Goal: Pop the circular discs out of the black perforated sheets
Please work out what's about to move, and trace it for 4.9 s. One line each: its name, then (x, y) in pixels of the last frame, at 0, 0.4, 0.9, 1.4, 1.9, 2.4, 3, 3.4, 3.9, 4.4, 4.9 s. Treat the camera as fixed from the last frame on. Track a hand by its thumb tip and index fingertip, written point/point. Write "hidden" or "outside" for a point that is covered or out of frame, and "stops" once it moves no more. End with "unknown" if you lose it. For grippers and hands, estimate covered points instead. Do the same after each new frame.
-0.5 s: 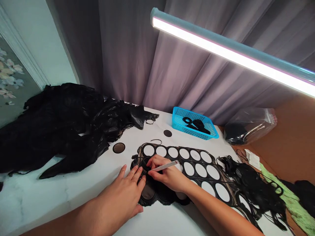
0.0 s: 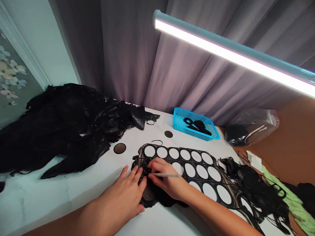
slim metal tweezers: (164, 175) (187, 148) (181, 168) (177, 186) (206, 162) (188, 194) (185, 197) (201, 156) (168, 192) (167, 194) (172, 172)
black disc: (147, 166) (173, 139) hidden hidden hidden hidden hidden hidden hidden hidden hidden
black disc: hidden (162, 167) (162, 167) (161, 165) (183, 156) hidden hidden hidden hidden hidden hidden
black disc: (165, 195) (165, 195) (165, 195) (165, 195) (165, 195) (166, 189) (164, 189) (187, 147) hidden hidden hidden
black disc: (148, 192) (148, 192) (148, 192) (148, 192) (148, 192) (148, 192) (148, 192) (148, 192) (144, 190) (144, 190) (155, 169)
left hand: (143, 207)/(146, 179) (143, 198)/(145, 180) (151, 202)/(161, 177) (151, 203)/(162, 177) (140, 204)/(159, 182) (156, 224)/(164, 198) (156, 225)/(165, 202) (157, 228)/(165, 204) (141, 224)/(147, 203) (140, 225)/(148, 205) (139, 221)/(147, 205)
right hand: (149, 177)/(152, 181) (173, 145)/(172, 148) (166, 171)/(173, 176) (165, 173)/(164, 176) (192, 153)/(190, 156) (172, 193)/(171, 197) (168, 200)/(172, 207) (186, 153)/(184, 156) (152, 198)/(158, 204) (150, 200)/(157, 205) (165, 168)/(162, 171)

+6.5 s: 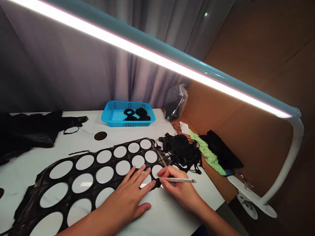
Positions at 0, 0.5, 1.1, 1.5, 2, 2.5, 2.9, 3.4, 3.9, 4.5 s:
slim metal tweezers: (177, 180) (172, 197) (161, 137) (159, 141) (146, 146) (150, 139) (152, 154) (152, 167) (156, 148) (163, 186)
bunch of thin black rings: hidden hidden hidden hidden (133, 149) (141, 137) (142, 140) (144, 143) (146, 147) hidden
left hand: (146, 201)/(157, 183) (146, 201)/(156, 183) (144, 175)/(147, 158) (141, 179)/(141, 161) (136, 185)/(136, 167) (135, 185)/(136, 168) (131, 191)/(135, 174) (129, 195)/(136, 175) (128, 193)/(136, 176) (129, 216)/(142, 194)
right hand: (162, 179)/(166, 184) (160, 182)/(158, 187) (151, 141)/(155, 144) (147, 144)/(150, 147) (134, 153)/(138, 154) (145, 136)/(145, 139) (141, 158)/(146, 162) (139, 169)/(142, 173) (150, 147)/(150, 150) (146, 188)/(151, 194)

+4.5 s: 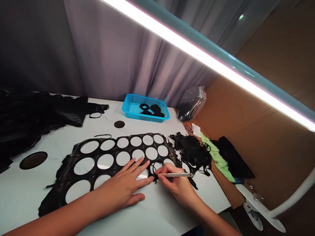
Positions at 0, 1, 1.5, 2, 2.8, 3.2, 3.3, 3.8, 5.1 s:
slim metal tweezers: (175, 175) (199, 141) (171, 151) (163, 160) (159, 183) (151, 212) (164, 167) (153, 156) (163, 127)
bunch of thin black rings: hidden hidden (152, 157) (141, 168) (122, 178) (122, 179) (122, 178) (123, 166) (118, 165)
left hand: (141, 195)/(155, 179) (139, 197)/(155, 184) (137, 171)/(141, 166) (138, 160)/(139, 145) (122, 206)/(138, 186) (123, 207)/(136, 187) (121, 209)/(136, 188) (131, 182)/(136, 167) (125, 187)/(134, 169)
right hand: (160, 174)/(164, 180) (183, 138)/(186, 143) (157, 154)/(164, 157) (151, 163)/(155, 164) (144, 184)/(149, 189) (145, 183)/(141, 188) (158, 157)/(156, 162) (139, 161)/(143, 165) (155, 130)/(156, 133)

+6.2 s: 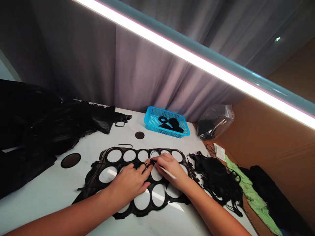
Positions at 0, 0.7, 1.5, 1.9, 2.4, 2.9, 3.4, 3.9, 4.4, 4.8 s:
slim metal tweezers: (166, 172) (178, 148) (158, 151) (158, 153) (154, 157) (150, 167) (161, 168) (156, 179) (176, 152) (170, 197)
bunch of thin black rings: (143, 167) (134, 159) (122, 149) (112, 150) (127, 163) (126, 165) (123, 176) (122, 179) (123, 179) (122, 196)
left hand: (146, 181)/(152, 167) (140, 148)/(145, 153) (130, 159)/(138, 154) (125, 159)/(127, 150) (131, 176)/(137, 162) (130, 177)/(137, 163) (129, 196)/(138, 179) (127, 201)/(138, 184) (127, 200)/(137, 184) (122, 226)/(137, 209)
right hand: (156, 166)/(154, 168) (161, 153)/(168, 156) (148, 154)/(151, 156) (146, 153)/(148, 158) (143, 159)/(145, 163) (149, 153)/(149, 155) (147, 170)/(150, 175) (143, 180)/(144, 185) (169, 151)/(167, 154) (152, 193)/(154, 200)

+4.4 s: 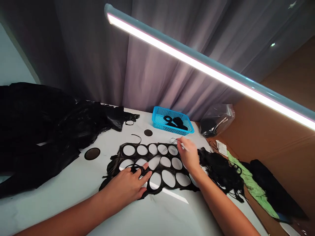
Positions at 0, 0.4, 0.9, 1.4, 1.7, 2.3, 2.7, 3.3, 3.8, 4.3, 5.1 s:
slim metal tweezers: (184, 146) (182, 181) (178, 194) (171, 211) (190, 172) (197, 159) (172, 160) (165, 199) (162, 207) (179, 148) (160, 170)
bunch of thin black rings: (137, 170) (139, 183) (139, 184) (138, 183) (138, 183) (136, 179) (131, 166) (122, 198) (127, 196) (123, 195) (128, 176)
left hand: (142, 187)/(150, 174) (141, 207)/(153, 193) (140, 205)/(153, 193) (139, 207)/(152, 194) (137, 207)/(152, 193) (146, 191)/(151, 174) (139, 164)/(140, 152) (126, 221)/(141, 200) (130, 218)/(142, 200) (128, 218)/(138, 203) (135, 190)/(143, 176)
right hand: (177, 145)/(175, 148) (166, 179)/(168, 185) (160, 192)/(158, 193) (158, 196)/(156, 203) (179, 164)/(177, 167) (178, 161)/(185, 167) (152, 167)/(158, 171) (149, 199)/(153, 203) (147, 201)/(145, 207) (165, 149)/(168, 153) (147, 172)/(150, 176)

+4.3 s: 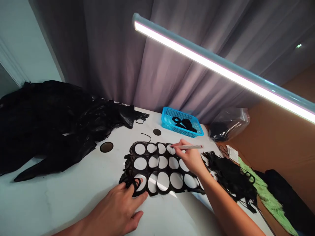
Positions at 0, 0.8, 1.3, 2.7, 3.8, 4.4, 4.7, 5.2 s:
slim metal tweezers: (188, 147) (169, 166) (175, 154) (166, 147) (175, 137) (163, 142) (155, 152) (155, 155)
bunch of thin black rings: (133, 184) (138, 168) (136, 168) (140, 155) (139, 155) (127, 156) (127, 157) (128, 159)
left hand: (138, 206)/(148, 193) (145, 182)/(152, 170) (141, 184)/(150, 172) (146, 167)/(151, 156) (145, 167)/(150, 157) (135, 166)/(141, 157) (135, 169)/(140, 157) (134, 170)/(139, 157)
right hand: (175, 146)/(178, 150) (157, 167)/(159, 171) (168, 149)/(166, 152) (156, 152)/(157, 154) (171, 136)/(171, 139) (149, 144)/(154, 146) (144, 154)/(149, 157) (145, 155)/(148, 158)

